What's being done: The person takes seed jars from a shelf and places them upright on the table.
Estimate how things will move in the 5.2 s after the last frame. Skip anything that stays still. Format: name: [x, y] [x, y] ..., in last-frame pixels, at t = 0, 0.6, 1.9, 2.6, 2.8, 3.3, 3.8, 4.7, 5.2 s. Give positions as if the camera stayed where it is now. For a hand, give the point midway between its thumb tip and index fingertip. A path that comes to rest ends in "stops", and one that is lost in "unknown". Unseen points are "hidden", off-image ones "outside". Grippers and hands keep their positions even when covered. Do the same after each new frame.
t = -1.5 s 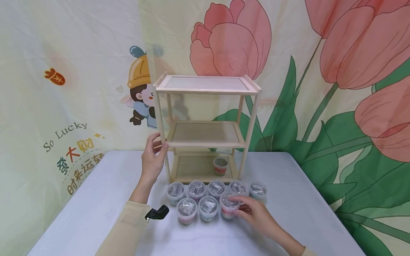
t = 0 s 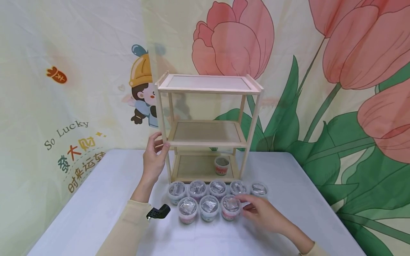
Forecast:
clear seed jar with red label: [222, 165] [222, 165] [221, 165] [221, 165] [221, 165] [220, 163] [229, 166] [256, 189] [258, 202]
right hand: [237, 207] [236, 176] [217, 165] [218, 166] [219, 165] [217, 163] [228, 168] [254, 191] [256, 205]

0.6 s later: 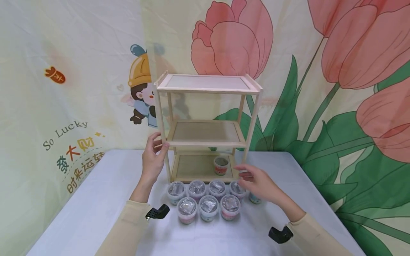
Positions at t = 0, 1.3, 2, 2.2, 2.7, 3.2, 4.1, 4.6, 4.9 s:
clear seed jar with red label: [221, 165] [221, 165] [221, 165] [221, 165] [219, 163] [229, 166] [255, 189] [257, 201] [255, 205]
right hand: [235, 176] [217, 165] [218, 166] [218, 165] [217, 163] [227, 168] [254, 191] [255, 204] [253, 208]

